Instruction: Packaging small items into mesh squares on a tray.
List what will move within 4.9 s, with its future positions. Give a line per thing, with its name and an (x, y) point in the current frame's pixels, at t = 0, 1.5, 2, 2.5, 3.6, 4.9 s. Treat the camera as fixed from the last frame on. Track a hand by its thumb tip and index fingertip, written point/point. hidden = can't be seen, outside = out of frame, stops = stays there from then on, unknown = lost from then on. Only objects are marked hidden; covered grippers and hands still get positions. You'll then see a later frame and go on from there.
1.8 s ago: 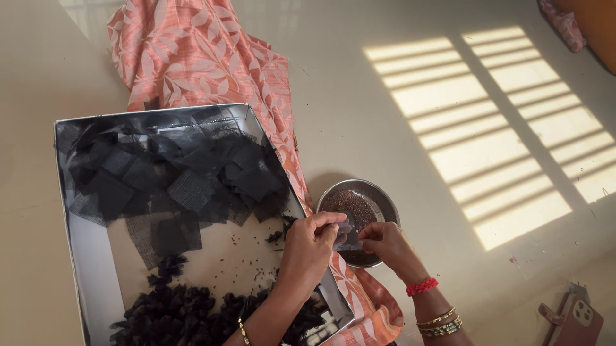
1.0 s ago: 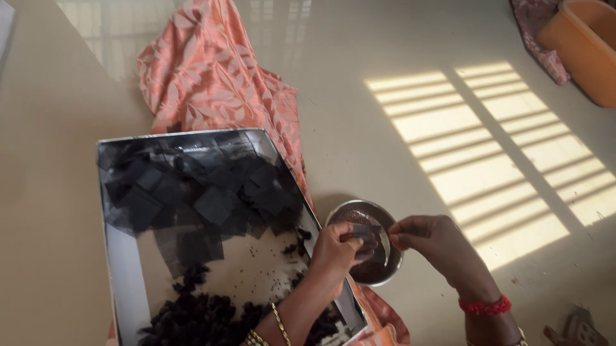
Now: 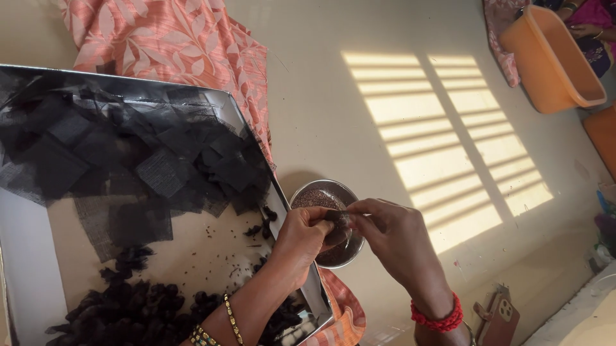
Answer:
black mesh square: (338, 225) (341, 228) (339, 227) (335, 226) hidden (316, 251)
left hand: (332, 220)/(345, 219) (324, 226)/(339, 223) (321, 225)/(335, 225) (320, 221)/(333, 218) (334, 234)/(333, 223) (307, 250)/(307, 246)
right hand: (348, 221)/(344, 207) (354, 224)/(348, 218) (358, 224)/(349, 220) (354, 228)/(343, 223) (344, 236)/(334, 230) (319, 262)/(307, 237)

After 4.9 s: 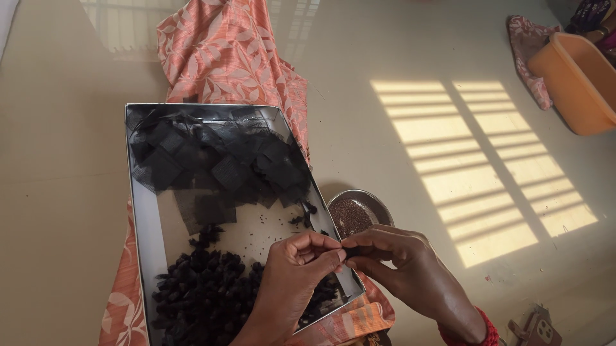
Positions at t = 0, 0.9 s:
right hand: (353, 262)/(342, 241) (357, 262)/(349, 254)

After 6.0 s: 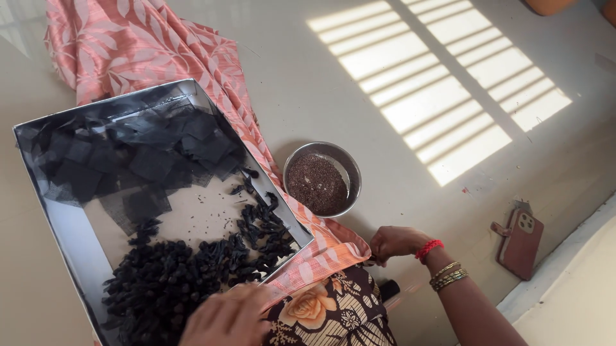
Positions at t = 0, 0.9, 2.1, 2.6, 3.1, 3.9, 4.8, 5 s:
black thread spool: (388, 289) (401, 283) hidden hidden (492, 226) hidden (198, 333) (204, 321)
right hand: (381, 263)/(379, 261) (403, 302)/(394, 288) unknown

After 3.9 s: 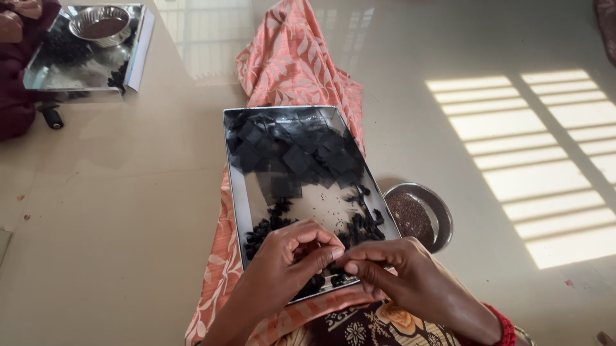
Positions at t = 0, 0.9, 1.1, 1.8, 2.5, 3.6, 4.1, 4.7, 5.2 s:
black thread spool: hidden (320, 256) (323, 251) (329, 260) (308, 257) (297, 293) (302, 289) (307, 285) (302, 260)
left hand: (336, 251)/(336, 253) (348, 256)/(360, 239) (343, 249)/(352, 234) (361, 273)/(356, 247) (341, 259)/(336, 258) (325, 296)/(316, 287) (342, 298)/(342, 293) (331, 274)/(326, 276) (330, 245)/(331, 241)
right hand: (351, 267)/(340, 265) (394, 220)/(381, 232) (394, 223)/(381, 236) (401, 223)/(386, 235) (382, 246)/(377, 256) (305, 275)/(291, 237) (333, 245)/(323, 232) (330, 236)/(331, 232) (345, 234)/(343, 230)

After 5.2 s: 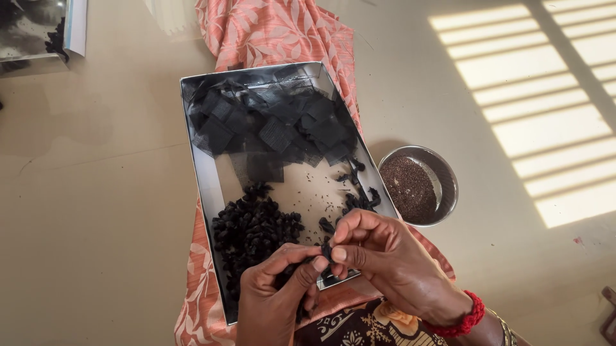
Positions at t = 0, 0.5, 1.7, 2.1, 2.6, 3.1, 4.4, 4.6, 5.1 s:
black thread spool: (289, 279) (280, 274) (278, 262) (270, 253) (261, 256) (273, 258) (294, 269) (291, 265) (306, 272)
small twisted black mesh bundle: (326, 251) (315, 245) (311, 242) (306, 224) (294, 228) (306, 236) (326, 251) (321, 248) (339, 260)
left hand: (320, 260)/(323, 253) (313, 252)/(315, 248) (310, 249)/(307, 246) (305, 234)/(303, 225) (291, 235)/(292, 233) (304, 245)/(305, 238) (322, 257)/(325, 254) (318, 253)/(318, 254) (333, 265)/(337, 261)
right hand: (337, 251)/(335, 246) (329, 264)/(321, 249) (325, 299)/(298, 233) (306, 278)/(288, 274) (338, 258)/(333, 269) (363, 236)/(350, 253) (338, 240)/(327, 241) (359, 228)/(350, 224) (357, 247)/(338, 245)

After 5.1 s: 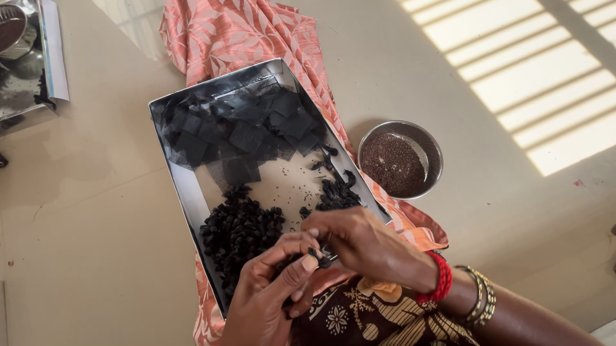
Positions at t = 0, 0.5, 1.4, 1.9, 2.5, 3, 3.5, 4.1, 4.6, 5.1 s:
black thread spool: (283, 270) (276, 261) (272, 267) (270, 270) hidden hidden (278, 289) (272, 297) (266, 276) (262, 273)
small twisted black mesh bundle: (314, 254) (303, 242) (272, 248) (302, 250) (293, 252) (286, 254) hidden hidden hidden hidden
left hand: (307, 259)/(313, 255) (300, 248)/(299, 243) (265, 248)/(273, 243) (297, 255)/(305, 253) (286, 248)/(292, 243) (278, 253)/(289, 250) (301, 278)/(299, 280) (296, 284)/(300, 287) (291, 255)/(293, 247) (288, 256)/(289, 257)
right hand: (331, 238)/(311, 240) (351, 235)/(342, 233) (427, 182)/(404, 190) (325, 278)/(314, 274) (304, 303)/(278, 227) (417, 210)/(411, 214) (401, 222)/(398, 223) (301, 240)/(295, 239) (299, 248)/(295, 245) (306, 261)/(294, 250)

